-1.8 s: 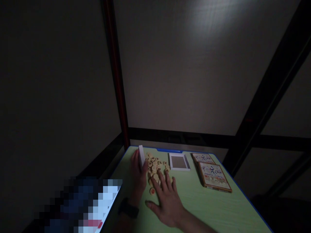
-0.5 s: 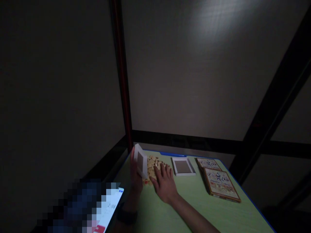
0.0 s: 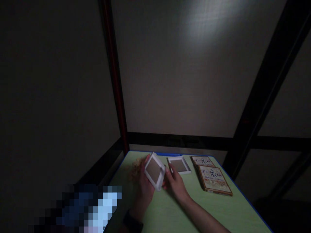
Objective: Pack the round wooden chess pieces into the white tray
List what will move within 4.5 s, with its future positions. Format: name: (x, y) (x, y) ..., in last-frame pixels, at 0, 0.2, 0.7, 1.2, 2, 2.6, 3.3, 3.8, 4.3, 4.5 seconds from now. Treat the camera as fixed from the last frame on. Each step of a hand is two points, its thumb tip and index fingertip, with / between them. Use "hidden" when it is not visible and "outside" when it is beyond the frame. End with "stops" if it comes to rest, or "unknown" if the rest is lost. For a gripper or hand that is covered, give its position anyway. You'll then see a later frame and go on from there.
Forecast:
white square tray: (155, 171) (169, 172) (178, 162) (176, 163) (179, 163) stops
pile of round wooden chess pieces: (138, 170) (138, 170) (138, 170) (146, 167) (145, 167) (146, 168) (146, 167) (148, 167) (148, 170) (147, 170)
left hand: (141, 162)/(147, 155) (159, 168)/(159, 158) (163, 182)/(166, 179) (154, 179)/(153, 175) (150, 176)/(153, 174) (155, 178)/(157, 175) (150, 174)/(153, 172) (148, 173)/(150, 175) (147, 178)/(147, 177) (140, 180)/(142, 177)
right hand: (166, 169)/(165, 164) (176, 172)/(175, 162) (187, 158)/(184, 158) (180, 161)/(176, 158) (161, 174)/(156, 174) (164, 175)/(159, 176) (164, 173)/(160, 171) (165, 174)/(161, 175) (157, 174)/(154, 174) (150, 184)/(149, 180)

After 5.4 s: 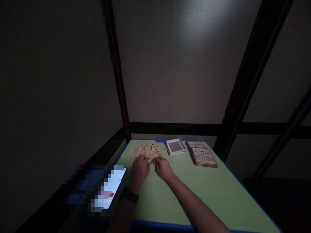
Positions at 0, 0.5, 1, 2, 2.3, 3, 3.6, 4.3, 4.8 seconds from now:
left hand: (148, 162)/(149, 160) (148, 162)/(150, 161) (148, 159)/(149, 158) (140, 159)/(142, 158) (139, 160)/(142, 158) (139, 160)/(141, 156) (138, 158)/(140, 157) (138, 161)/(141, 161) (138, 161)/(141, 162)
right hand: (155, 162)/(152, 164) (161, 156)/(158, 158) (153, 163)/(153, 160) (156, 156)/(154, 156) (158, 152)/(153, 149) (156, 153)/(155, 154) (152, 157)/(150, 156) (156, 155)/(153, 156) (148, 157)/(145, 156)

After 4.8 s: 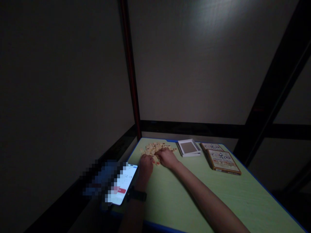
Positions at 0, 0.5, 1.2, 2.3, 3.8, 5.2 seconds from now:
left hand: (149, 160)/(152, 161) (149, 160)/(152, 156) (150, 160)/(153, 155) (150, 161)/(152, 155) (143, 156)/(144, 155) (151, 159)/(152, 158)
right hand: (159, 157)/(156, 156) (158, 158)/(156, 154) (161, 148)/(159, 146) (161, 150)/(159, 153) (152, 165)/(148, 164) (161, 152)/(158, 147)

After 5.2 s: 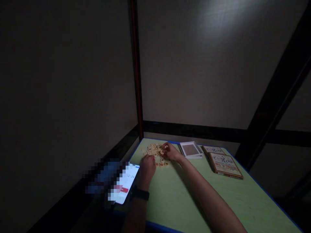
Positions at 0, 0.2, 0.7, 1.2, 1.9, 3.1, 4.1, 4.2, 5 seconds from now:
left hand: (153, 159)/(154, 159) (152, 160)/(154, 159) (153, 159)/(154, 158) (153, 161)/(152, 158) (162, 166)/(158, 157) (147, 162)/(149, 158) (148, 161)/(151, 161) (149, 161)/(152, 158) (152, 160)/(155, 159)
right hand: (163, 153)/(160, 148) (164, 155)/(159, 153) (161, 157)/(159, 159) (155, 154)/(155, 151) (181, 161)/(175, 160) (179, 156)/(174, 156) (165, 173)/(163, 169) (164, 178)/(161, 176) (164, 174)/(160, 174)

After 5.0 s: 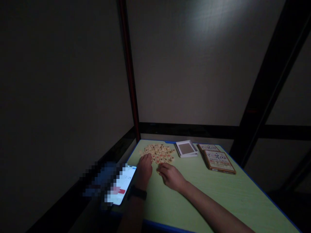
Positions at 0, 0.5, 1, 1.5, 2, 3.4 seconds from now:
right hand: (161, 174)/(156, 174) (177, 168)/(173, 170) (174, 165)/(170, 165) (173, 165)/(169, 165) (174, 163)/(170, 162) (161, 152)/(160, 149)

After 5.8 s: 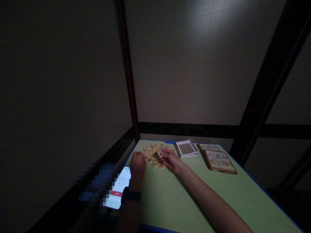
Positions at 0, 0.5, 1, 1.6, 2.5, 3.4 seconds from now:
left hand: (144, 155)/(143, 156) (146, 163)/(145, 163) (147, 164)/(147, 164) (153, 171)/(149, 164) (143, 159)/(147, 157) (148, 155)/(150, 154)
right hand: (159, 152)/(161, 152) (156, 156)/(159, 155) (157, 169)/(155, 169) (167, 166)/(162, 168) (165, 168)/(166, 171) (166, 169)/(166, 171)

